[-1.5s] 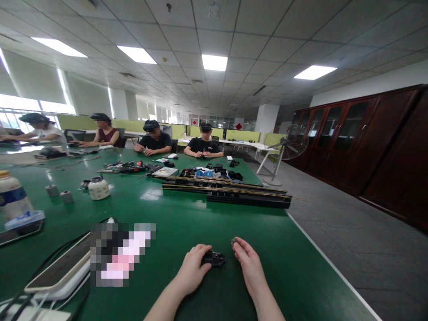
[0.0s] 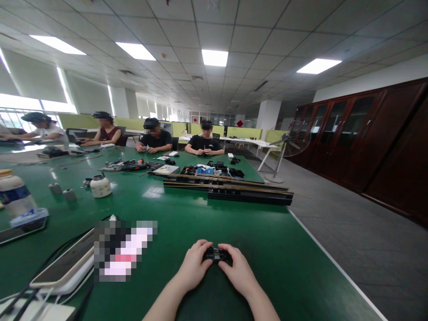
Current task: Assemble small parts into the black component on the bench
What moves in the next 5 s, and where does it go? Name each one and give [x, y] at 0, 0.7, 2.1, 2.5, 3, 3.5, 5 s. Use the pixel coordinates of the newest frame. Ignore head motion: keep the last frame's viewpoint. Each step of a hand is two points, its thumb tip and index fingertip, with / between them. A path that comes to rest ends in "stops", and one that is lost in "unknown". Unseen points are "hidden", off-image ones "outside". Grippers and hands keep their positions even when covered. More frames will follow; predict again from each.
small gray metal part: [217, 252] [216, 252] [216, 252] [216, 252] [216, 252] [216, 253] [224, 247]
right hand: [223, 264]/[218, 246] [222, 262]/[219, 246] [223, 261]/[219, 249] [223, 260]/[219, 249] [223, 261]/[219, 249] [220, 266]/[216, 253] [224, 251]/[224, 245]

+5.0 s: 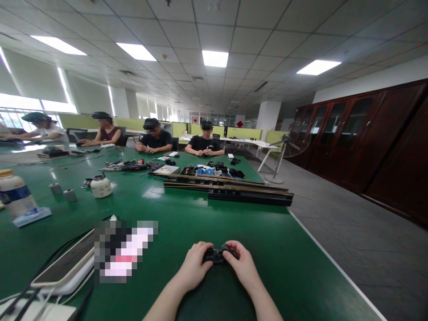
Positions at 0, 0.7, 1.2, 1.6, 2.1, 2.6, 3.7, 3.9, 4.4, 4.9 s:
small gray metal part: [225, 247] [231, 239] [233, 239] [233, 239] [233, 239] [233, 239] [223, 247] [217, 252] stops
right hand: [224, 252]/[225, 245] [232, 243]/[234, 236] [234, 242]/[235, 236] [235, 242]/[235, 236] [234, 242]/[235, 236] [234, 242]/[235, 236] [223, 252]/[223, 244] [220, 260]/[218, 251] [221, 258]/[220, 245] [248, 235]/[244, 236]

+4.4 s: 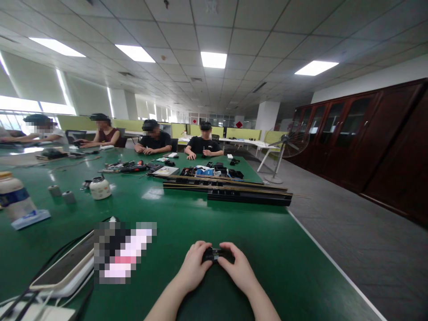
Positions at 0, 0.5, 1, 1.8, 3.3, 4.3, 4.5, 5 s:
left hand: [207, 262]/[213, 247] [207, 260]/[211, 245] [208, 257]/[212, 243] [208, 255]/[213, 242] [209, 252]/[214, 241] [209, 253]/[214, 242] [210, 255]/[213, 242] [210, 257]/[213, 245]
right hand: [220, 259]/[219, 246] [247, 235]/[243, 236] [242, 235]/[242, 237] [237, 234]/[239, 235] [233, 236]/[233, 234] stops

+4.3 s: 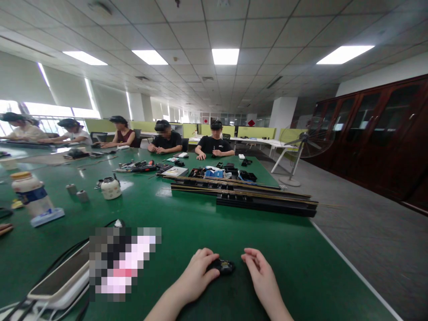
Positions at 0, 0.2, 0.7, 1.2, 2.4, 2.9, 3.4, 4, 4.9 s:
small gray metal part: [225, 265] [225, 266] [226, 267] [226, 268] [226, 268] [227, 267] [234, 260] [241, 253] [247, 248]
right hand: [246, 255]/[244, 252] [245, 255]/[244, 252] [246, 255]/[243, 252] [235, 266]/[231, 256] [231, 280]/[227, 273] [231, 279]/[227, 273] [235, 264]/[234, 259] [242, 257]/[241, 251] [251, 251]/[249, 245]

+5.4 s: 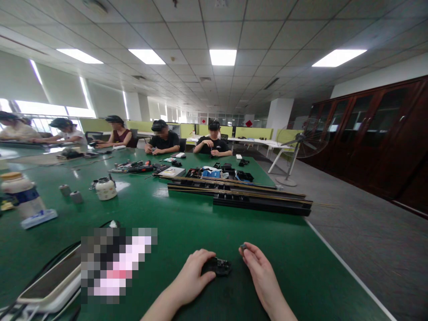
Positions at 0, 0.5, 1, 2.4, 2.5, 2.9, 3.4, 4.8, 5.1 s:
small gray metal part: [243, 247] [243, 246] [242, 246] [221, 262] [220, 265] stops
right hand: [247, 250]/[244, 244] [247, 249]/[244, 244] [245, 250]/[243, 243] [226, 272]/[222, 264] [223, 275]/[220, 267] [227, 280]/[221, 262] [249, 248]/[246, 244] stops

